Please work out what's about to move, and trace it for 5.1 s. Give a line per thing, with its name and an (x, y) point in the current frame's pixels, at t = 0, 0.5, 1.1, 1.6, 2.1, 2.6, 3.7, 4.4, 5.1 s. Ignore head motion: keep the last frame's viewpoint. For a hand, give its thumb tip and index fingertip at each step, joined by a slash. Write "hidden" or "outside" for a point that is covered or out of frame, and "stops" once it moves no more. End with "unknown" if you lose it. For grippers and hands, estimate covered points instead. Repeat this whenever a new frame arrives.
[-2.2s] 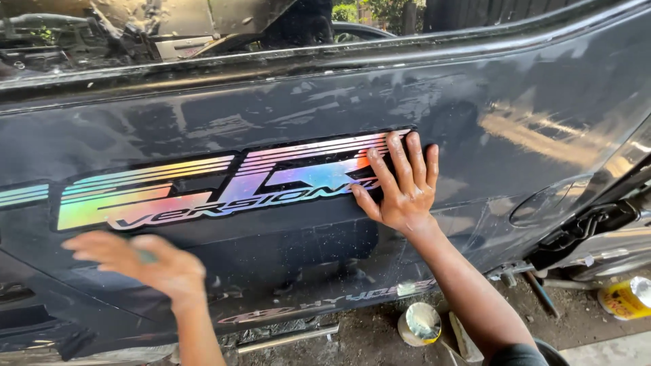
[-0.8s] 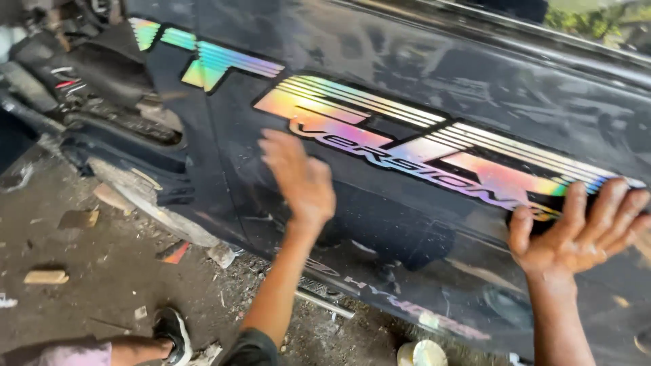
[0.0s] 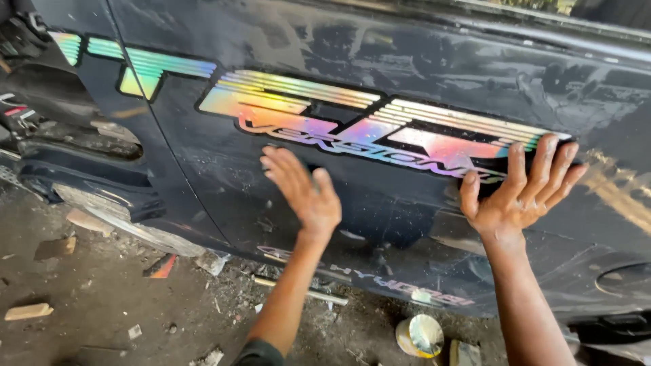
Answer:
folded gray-green sandpaper sheet: (315, 185) (292, 174) (260, 159) (250, 164) (209, 158) (251, 123) (231, 158) (207, 150) (212, 172)
left hand: (342, 175)/(311, 158) (342, 187)/(302, 175) (289, 161)/(249, 136) (262, 150)/(224, 125) (224, 137)/(191, 106) (240, 129)/(202, 96) (249, 150)/(209, 126) (214, 135)/(171, 119) (217, 156)/(180, 132)

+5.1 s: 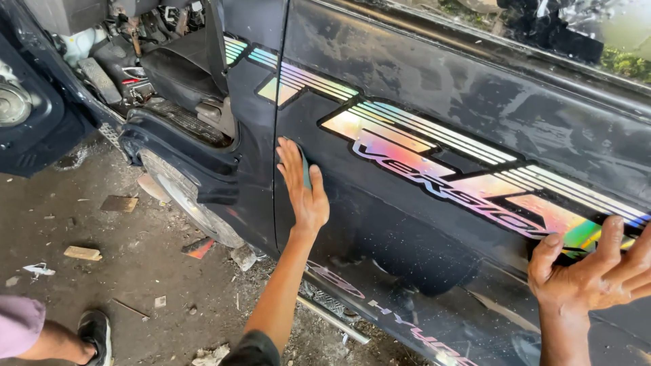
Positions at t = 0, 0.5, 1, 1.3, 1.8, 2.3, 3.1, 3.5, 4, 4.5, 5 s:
folded gray-green sandpaper sheet: (305, 170) (307, 152) (351, 187) (376, 200) (300, 160) (348, 169) (373, 211) (376, 216) (361, 213) (357, 203) (455, 302)
left hand: (316, 158)/(290, 130) (321, 150)/(291, 125) (356, 171)/(322, 145) (360, 181)/(324, 161) (325, 157)/(290, 144) (341, 157)/(309, 134) (360, 197)/(326, 178) (371, 208)/(338, 185) (376, 214)/(352, 187) (381, 207)/(360, 180) (453, 306)/(444, 274)
right hand: (557, 243)/(613, 222) (557, 246)/(613, 226) (557, 238)/(615, 218) (554, 237)/(611, 217) (549, 238)/(604, 217) (551, 240)/(604, 221) (547, 238)/(602, 219) (551, 243)/(605, 222) (552, 254)/(609, 231) (559, 315)/(598, 307) (469, 324)/(489, 297)

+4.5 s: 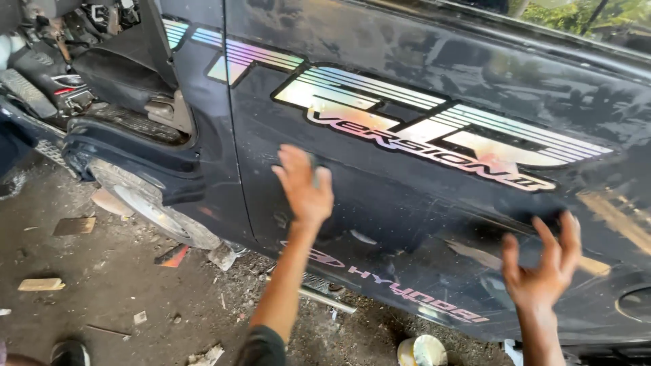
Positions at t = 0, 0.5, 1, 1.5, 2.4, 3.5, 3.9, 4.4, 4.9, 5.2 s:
folded gray-green sandpaper sheet: (314, 174) (416, 244) (518, 257) (552, 250) (518, 260) (428, 241) (400, 237) (504, 257) (486, 260) (513, 273)
left hand: (337, 173)/(312, 151) (413, 247)/(403, 222) (326, 212)/(327, 193) (310, 183)/(301, 158) (303, 191)/(297, 167) (296, 230)/(284, 200) (366, 242)/(368, 210) (289, 212)/(277, 187) (297, 228)/(287, 201) (304, 200)/(292, 171)
right hand: (500, 234)/(527, 219) (431, 261)/(444, 234) (482, 256)/(506, 239) (501, 230)/(540, 229) (486, 246)/(527, 250) (412, 236)/(433, 220) (397, 233)/(429, 220) (462, 250)/(502, 243) (456, 240)/(497, 240) (476, 252)/(523, 264)

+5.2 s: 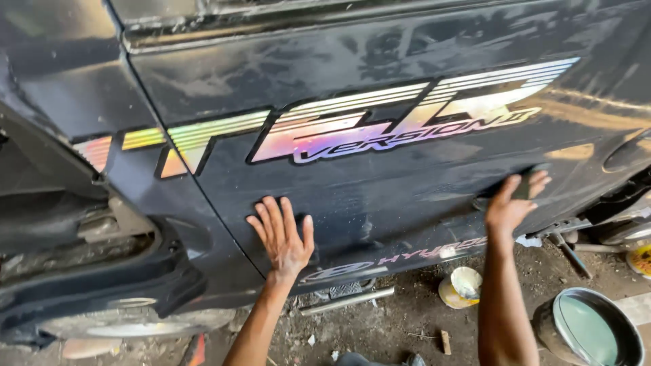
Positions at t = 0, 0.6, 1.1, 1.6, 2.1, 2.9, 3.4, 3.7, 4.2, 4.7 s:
folded gray-green sandpaper sheet: (525, 183) (476, 178) (437, 174) (498, 166) (535, 161) (553, 148) (556, 151) (496, 158) (592, 139) (493, 153)
left hand: (311, 219)/(285, 199) (315, 196)/(284, 182) (314, 192)/(286, 179) (314, 196)/(286, 182) (318, 198)/(289, 184) (320, 203)/(298, 185) (355, 206)/(343, 182) (355, 205)/(341, 180) stops
right hand: (485, 181)/(527, 170) (483, 173)/(515, 168) (459, 172)/(493, 152) (496, 174)/(529, 148) (502, 166)/(535, 142) (502, 162)/(540, 145) (513, 165)/(556, 156) (461, 173)/(503, 149) (531, 153)/(588, 135) (512, 143)/(567, 134)

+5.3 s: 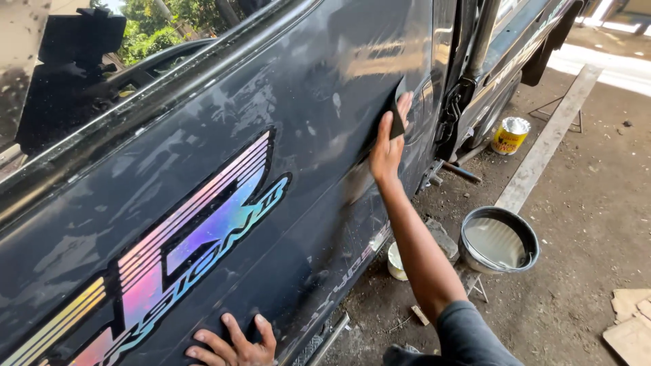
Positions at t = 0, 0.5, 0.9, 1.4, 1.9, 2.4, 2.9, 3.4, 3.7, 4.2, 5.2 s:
folded gray-green sandpaper sheet: (397, 110) (390, 153) (387, 158) (394, 159) (389, 161) (323, 217) (358, 164) (379, 144) (370, 157) (358, 172) (436, 272)
left hand: (259, 321)/(225, 314) (256, 327)/(219, 321) (256, 326)/(218, 319) (259, 320)/(225, 312) (262, 318)/(230, 311) (265, 317)/(235, 309) (262, 322)/(232, 315) (271, 328)/(241, 323) (272, 329)/(237, 328) (290, 336)/(254, 332) (434, 282)/(422, 290)
right hand: (381, 130)/(402, 109) (384, 144)/(403, 118) (385, 151)/(406, 126) (369, 190)/(386, 161) (386, 170)/(408, 154) (339, 197)/(361, 168) (335, 188)/(354, 159) (356, 167)/(379, 141) (350, 178)/(376, 150) (352, 178)/(374, 147) (435, 261)/(417, 264)

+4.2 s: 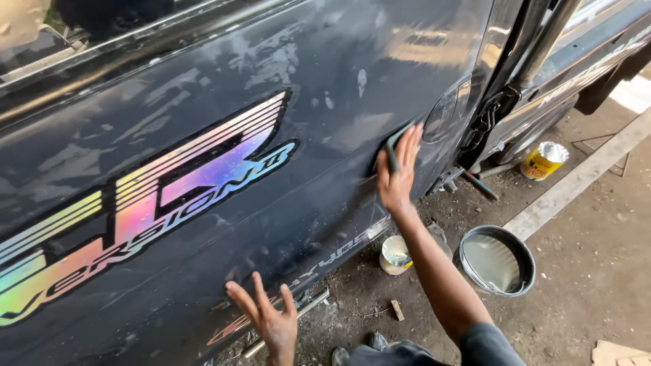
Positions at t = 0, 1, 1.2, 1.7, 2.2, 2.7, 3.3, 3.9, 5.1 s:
folded gray-green sandpaper sheet: (394, 148) (441, 267) (450, 281) (433, 284) (433, 233) (440, 224) (399, 163) (311, 252) hidden
left hand: (286, 285)/(255, 272) (436, 276)/(422, 280) (441, 284)/(425, 284) (422, 286)/(414, 285) (443, 258)/(424, 255) (468, 223)/(431, 214) (418, 161)/(389, 162) (326, 226)/(294, 259) unknown
right hand: (385, 153)/(417, 127) (445, 257)/(425, 255) (437, 267)/(416, 263) (420, 272)/(419, 272) (434, 208)/(430, 207) (440, 203)/(436, 203) (492, 141)/(489, 121) (486, 114)/(479, 80) (463, 145)/(450, 115)

